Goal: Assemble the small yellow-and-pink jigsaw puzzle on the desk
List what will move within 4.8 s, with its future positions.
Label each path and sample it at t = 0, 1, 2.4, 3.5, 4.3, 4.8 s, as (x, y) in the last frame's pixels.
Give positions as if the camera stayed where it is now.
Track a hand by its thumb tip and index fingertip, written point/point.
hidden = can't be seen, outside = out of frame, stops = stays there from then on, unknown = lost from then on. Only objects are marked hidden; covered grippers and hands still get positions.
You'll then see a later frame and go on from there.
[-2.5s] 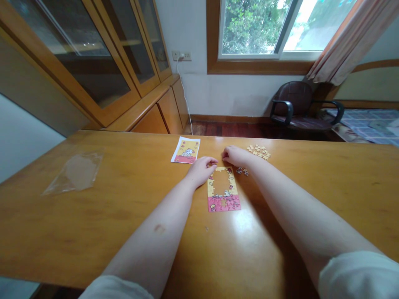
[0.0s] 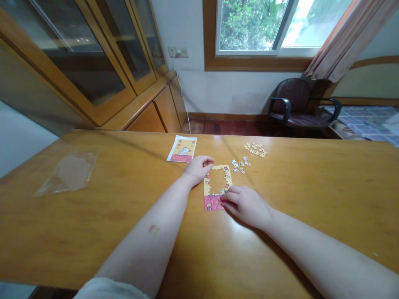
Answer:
white-and-yellow puzzle piece: (243, 171) (243, 171) (243, 171) (242, 171) (220, 203) (215, 200)
right hand: (224, 203)/(221, 203) (225, 207)/(221, 206) (224, 208)/(223, 183) (244, 172)/(244, 173) (224, 204)/(220, 206) (220, 207)/(218, 203)

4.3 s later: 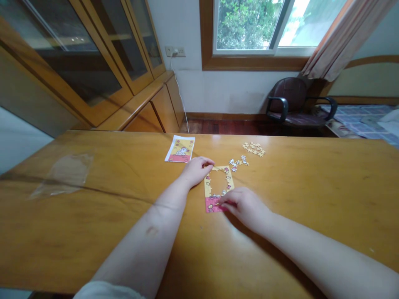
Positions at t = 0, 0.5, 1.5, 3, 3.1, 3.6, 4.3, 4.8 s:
white-and-yellow puzzle piece: (219, 203) (214, 200) (215, 197) (215, 194) stops
right hand: (223, 204)/(219, 205) (219, 206)/(217, 203) (214, 226)/(216, 202) (212, 219)/(213, 193) (212, 217)/(214, 192) unknown

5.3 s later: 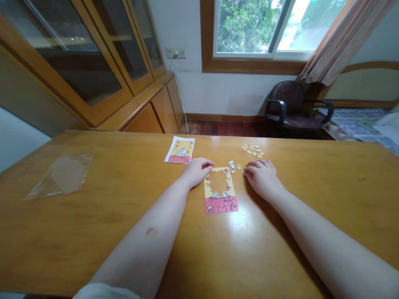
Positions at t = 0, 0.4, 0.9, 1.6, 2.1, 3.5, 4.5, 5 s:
white black-lined puzzle piece: (245, 170) (239, 186) (240, 189) (239, 193) (240, 195) (222, 200) (219, 194) (219, 194)
right hand: (246, 172)/(245, 172) (239, 187)/(243, 186) (242, 191)/(243, 189) (245, 197)/(241, 194) (245, 198)/(240, 194) (226, 227)/(226, 207) (216, 220)/(221, 197) (215, 219)/(221, 195)

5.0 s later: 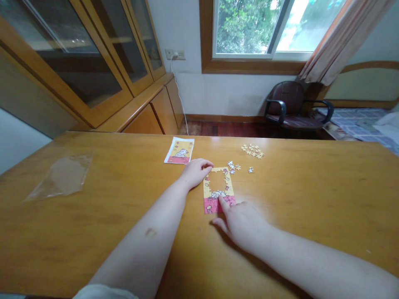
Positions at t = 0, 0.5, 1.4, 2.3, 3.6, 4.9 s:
black-and-white puzzle piece: (232, 172) (232, 172) (232, 172) (232, 172) (234, 172) (243, 190)
right hand: (215, 220)/(221, 196) (213, 217)/(220, 195) (214, 211)/(221, 199) (243, 173)/(243, 171) (237, 173)/(235, 169) (239, 181)/(240, 179)

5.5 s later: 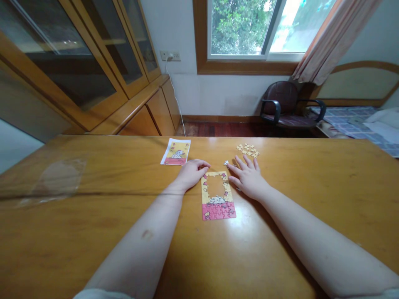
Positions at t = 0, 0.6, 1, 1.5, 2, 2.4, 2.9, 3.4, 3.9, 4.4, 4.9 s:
white puzzle piece: (232, 170) (235, 174) (235, 181) (226, 196) (225, 197) (225, 198) (224, 197) (223, 195) stops
right hand: (229, 177)/(228, 165) (235, 174)/(235, 173) (236, 180)/(238, 181) (229, 197)/(226, 198) (231, 205)/(228, 205) (230, 207)/(227, 207) (229, 204)/(228, 206) (228, 205)/(225, 205) (228, 204)/(225, 204) (228, 199)/(227, 200) (228, 200)/(226, 199)

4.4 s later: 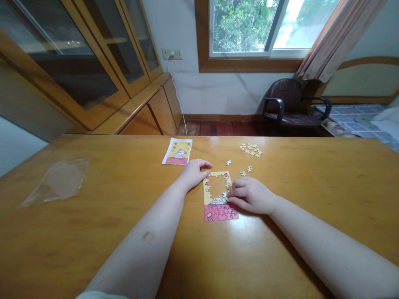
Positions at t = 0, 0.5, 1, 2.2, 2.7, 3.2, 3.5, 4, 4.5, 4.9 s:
white puzzle piece: (228, 162) (228, 162) (228, 162) (228, 163) (231, 168) (237, 175) (236, 180) (222, 203) (221, 200) (220, 198)
right hand: (230, 200)/(229, 200) (230, 201)/(228, 199) (230, 202)/(227, 200) (231, 178)/(228, 166) (232, 173)/(230, 171) (237, 175)/(237, 175) (237, 181)/(239, 181) (221, 204)/(222, 204) (223, 215)/(225, 211) (218, 225)/(220, 202)

